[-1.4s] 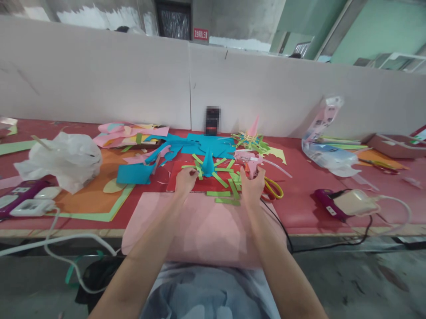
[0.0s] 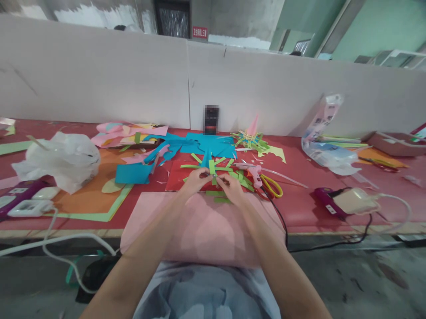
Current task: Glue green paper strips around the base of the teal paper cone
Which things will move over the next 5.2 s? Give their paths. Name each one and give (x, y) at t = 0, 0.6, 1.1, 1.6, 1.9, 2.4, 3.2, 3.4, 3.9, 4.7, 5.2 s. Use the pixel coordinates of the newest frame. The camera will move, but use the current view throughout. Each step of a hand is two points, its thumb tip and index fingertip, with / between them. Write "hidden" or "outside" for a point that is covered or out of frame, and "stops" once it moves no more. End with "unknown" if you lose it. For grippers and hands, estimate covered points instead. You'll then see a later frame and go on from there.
green paper strip: (212, 170) (209, 168) (212, 173) (211, 170) (209, 173) (207, 178) (207, 178) (207, 178) (207, 180) stops
left hand: (215, 175)/(212, 177) (213, 174)/(209, 177) (206, 166)/(205, 173) (211, 170)/(210, 172) (208, 169)/(207, 170) (204, 171)/(205, 171) (204, 172)/(204, 170) (205, 174)/(206, 172) stops
right hand: (217, 177)/(216, 183) (217, 180)/(214, 181) (217, 179)/(214, 181) (216, 182)/(211, 184) (213, 185)/(209, 186) (209, 187)/(209, 190) (209, 187)/(210, 189) (209, 187)/(210, 189) (210, 187)/(209, 189) (210, 187)/(209, 190) (215, 179)/(212, 177)

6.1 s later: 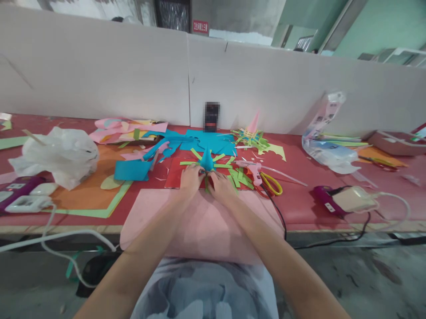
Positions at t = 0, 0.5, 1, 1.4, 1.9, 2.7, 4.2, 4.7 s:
left hand: (204, 174)/(204, 171) (204, 173)/(204, 172) (205, 174)/(204, 172) (205, 174)/(204, 172) (205, 173)/(204, 172) (204, 174)/(204, 172) (201, 152)/(202, 148) (204, 162)/(201, 157)
right hand: (209, 181)/(206, 178) (209, 181)/(206, 176) (209, 181)/(206, 177) (207, 182)/(205, 179) (206, 183)/(204, 179) (208, 183)/(205, 179) (245, 166)/(243, 167) (261, 166)/(261, 168)

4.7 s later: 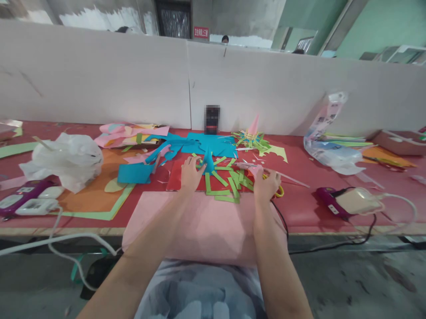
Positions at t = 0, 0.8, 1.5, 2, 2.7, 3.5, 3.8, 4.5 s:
pink hot glue gun: (255, 170) (254, 169) (257, 166) (257, 166) (238, 168) stops
left hand: (205, 165)/(202, 159) (208, 168)/(201, 154) (209, 169)/(203, 156) (209, 169)/(204, 157) (205, 175)/(203, 172) (205, 178)/(202, 173) (207, 176)/(202, 173) (206, 173)/(203, 172)
right hand: (262, 168)/(262, 170) (256, 172)/(259, 174) (258, 172)/(261, 173) (259, 170)/(261, 172) (235, 173)/(244, 171) stops

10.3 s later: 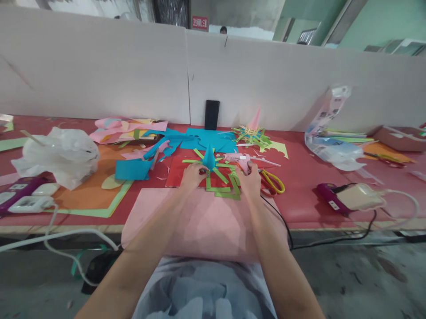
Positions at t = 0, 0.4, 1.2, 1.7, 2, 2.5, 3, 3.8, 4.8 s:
green paper strip: (208, 181) (209, 181) (208, 181) (208, 181) (209, 181) (209, 181) (208, 181) (209, 181) (202, 174)
left hand: (208, 174)/(209, 171) (208, 174)/(209, 171) (209, 174)/(208, 173) (209, 174)/(210, 171) (209, 174)/(208, 174) (209, 174)/(208, 171) (208, 175)/(208, 175) (209, 178)/(209, 174) (210, 142)/(208, 140)

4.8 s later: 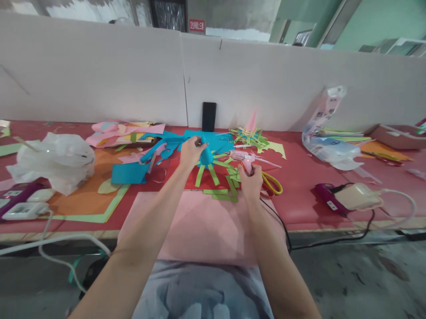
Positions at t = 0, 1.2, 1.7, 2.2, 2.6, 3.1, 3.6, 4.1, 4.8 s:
pink hot glue gun: (246, 159) (239, 162) (239, 161) (239, 162) (239, 162) (239, 162) (235, 164) stops
green paper strip: (199, 176) (206, 181) stops
left hand: (206, 144)/(204, 143) (197, 172)/(198, 168) (198, 171)/(199, 169) (206, 177)/(207, 172) (207, 178)/(207, 172) (206, 179)/(205, 171) (205, 179)/(203, 174) (205, 178)/(207, 171) (208, 180)/(205, 173)
right hand: (240, 166)/(247, 165) (234, 169)/(242, 166) (234, 169)/(242, 166) (235, 169)/(242, 166) (235, 169)/(243, 166) (234, 169)/(242, 167) (232, 172)/(240, 169) stops

